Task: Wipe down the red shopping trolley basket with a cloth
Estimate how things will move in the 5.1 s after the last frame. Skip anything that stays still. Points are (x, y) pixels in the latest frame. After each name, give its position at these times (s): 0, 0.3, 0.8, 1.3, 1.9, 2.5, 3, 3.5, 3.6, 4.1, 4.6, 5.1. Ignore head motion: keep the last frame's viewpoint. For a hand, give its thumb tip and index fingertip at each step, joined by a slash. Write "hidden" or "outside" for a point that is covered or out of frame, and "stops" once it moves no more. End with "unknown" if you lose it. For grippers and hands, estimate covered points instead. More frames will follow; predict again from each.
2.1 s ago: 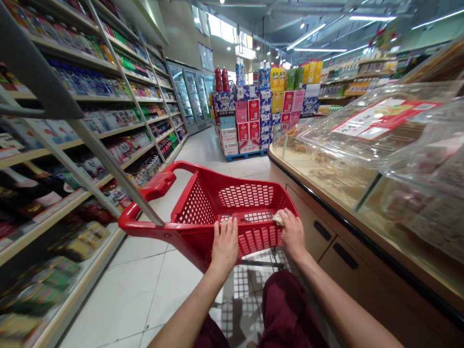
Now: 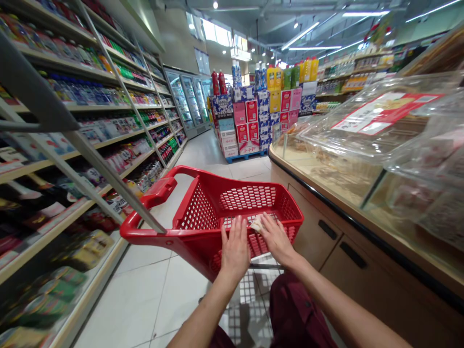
small off-white cloth: (257, 223) (269, 225) (232, 231) (229, 232) (201, 223) (210, 223) (201, 221) (202, 222) (225, 229) (240, 230) (237, 226) (256, 222)
left hand: (248, 242)/(248, 221) (264, 230)/(266, 221) (219, 232)/(226, 221) (214, 233)/(222, 221) (198, 229)/(203, 214) (207, 230)/(212, 215) (199, 230)/(202, 214) (201, 230)/(205, 214) (217, 233)/(222, 219) (229, 231)/(236, 218) (222, 237)/(218, 220) (219, 233)/(222, 215)
right hand: (263, 231)/(258, 215) (272, 229)/(270, 212) (269, 229)/(263, 223) (274, 226)/(268, 223) (278, 224)/(272, 222) (279, 226)/(274, 222) (280, 229)/(274, 222) (279, 230)/(273, 223) (278, 230)/(273, 223) (277, 228)/(271, 220) (243, 231)/(237, 220) (265, 229)/(257, 217)

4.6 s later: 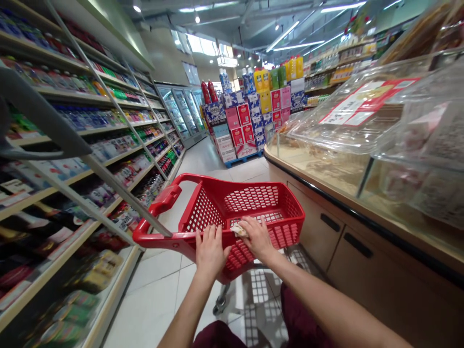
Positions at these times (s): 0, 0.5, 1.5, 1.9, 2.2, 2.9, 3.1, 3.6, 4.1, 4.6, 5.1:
small off-white cloth: (239, 230) (258, 224) (272, 220) (282, 220) (301, 213) (300, 211) (290, 217) (302, 213) (281, 223) (296, 214) (291, 219)
left hand: (225, 243)/(219, 227) (222, 240)/(223, 221) (228, 243)/(231, 226) (228, 244)/(233, 226) (229, 246)/(233, 227) (230, 246)/(234, 227) (232, 247)/(234, 228) stops
right hand: (245, 234)/(239, 225) (267, 229)/(258, 219) (284, 226)/(275, 214) (295, 222)/(283, 213) (306, 220)/(294, 210) (306, 219)/(294, 208) (306, 220)/(292, 209) (309, 221)/(296, 210) (301, 226)/(287, 213) stops

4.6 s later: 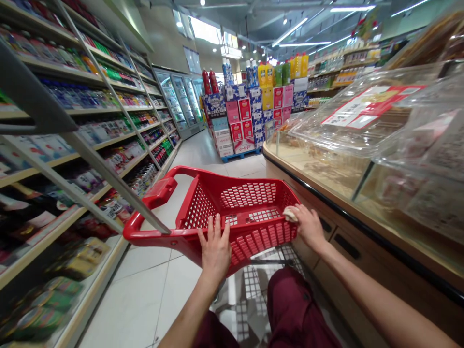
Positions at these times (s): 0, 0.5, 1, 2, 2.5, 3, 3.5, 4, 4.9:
small off-white cloth: (290, 214) (285, 218) (267, 225) (293, 214) (280, 217) (298, 212) (280, 220) (305, 211) (278, 220)
right hand: (297, 223)/(285, 210) (295, 225)/(283, 211) (287, 227)/(274, 214) (301, 222)/(290, 209) (297, 223)/(287, 210) (305, 221)/(296, 208) (299, 224)/(287, 210) (307, 221)/(297, 208) (296, 225)/(287, 211)

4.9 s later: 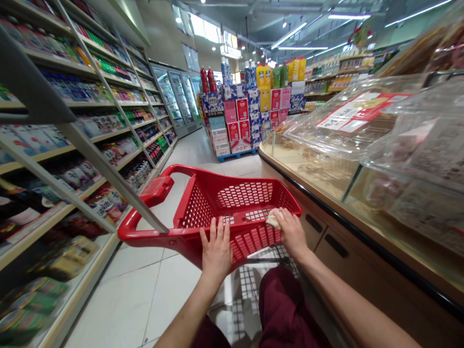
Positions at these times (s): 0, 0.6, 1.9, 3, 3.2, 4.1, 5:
small off-white cloth: (273, 219) (276, 220) (284, 214) (220, 244) (210, 258) (191, 238) (227, 216)
left hand: (232, 244)/(229, 222) (233, 244)/(229, 222) (234, 244)/(230, 222) (219, 258)/(216, 238) (213, 262)/(219, 256) (177, 262)/(179, 237) (210, 229)/(216, 212)
right hand: (290, 225)/(281, 211) (288, 225)/(279, 212) (285, 225)/(279, 210) (230, 245)/(220, 230) (220, 267)/(209, 249) (191, 255)/(181, 252) (235, 230)/(225, 226)

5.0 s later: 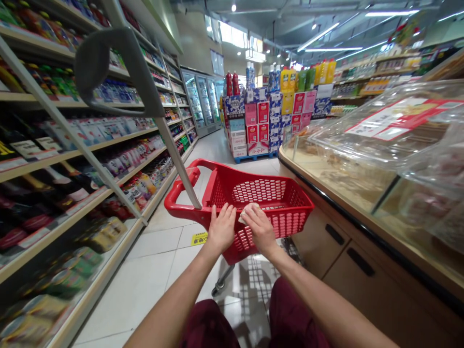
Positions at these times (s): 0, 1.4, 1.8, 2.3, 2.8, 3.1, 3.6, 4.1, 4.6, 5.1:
small off-white cloth: (246, 214) (292, 219) (302, 214) (307, 223) (279, 223) (269, 233) (246, 219) (220, 236) (192, 215) (168, 195)
left hand: (230, 224)/(236, 208) (241, 231)/(244, 211) (243, 231)/(244, 211) (243, 232)/(243, 212) (241, 233)/(243, 213) (232, 231)/(234, 211) (222, 237)/(225, 216) (188, 233)/(184, 210) (174, 230)/(179, 207) (171, 234)/(177, 208)
right hand: (253, 228)/(244, 222) (299, 232)/(289, 223) (312, 232)/(301, 220) (312, 229)/(299, 219) (287, 233)/(276, 225) (275, 234)/(264, 227) (252, 236)/(241, 231) (220, 239)/(211, 237) (195, 237)/(187, 234) (171, 201)/(165, 201)

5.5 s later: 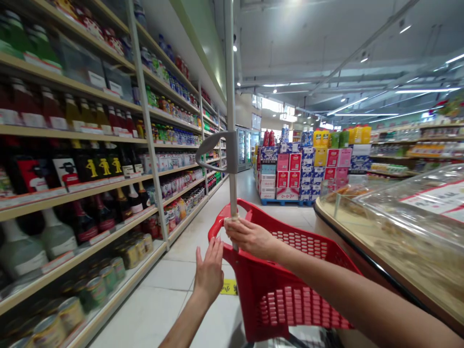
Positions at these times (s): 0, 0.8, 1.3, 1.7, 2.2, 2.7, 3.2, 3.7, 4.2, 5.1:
small off-white cloth: (231, 226) (233, 220) (234, 211) (234, 210) (234, 201) (237, 204) (237, 235) (235, 224) (236, 211) (274, 259)
red shopping trolley: (284, 263) (283, 263) (282, 264) (282, 264) (282, 264) (283, 264) (286, 264) (285, 263) (287, 265) (283, 247)
right hand: (234, 233)/(224, 228) (236, 229)/(226, 223) (239, 229)/(229, 223) (237, 228)/(228, 223) (236, 227)/(227, 221) (240, 230)/(230, 225) (238, 245)/(230, 239) (239, 241)/(230, 235) (241, 238)/(232, 232) (281, 264)/(271, 256)

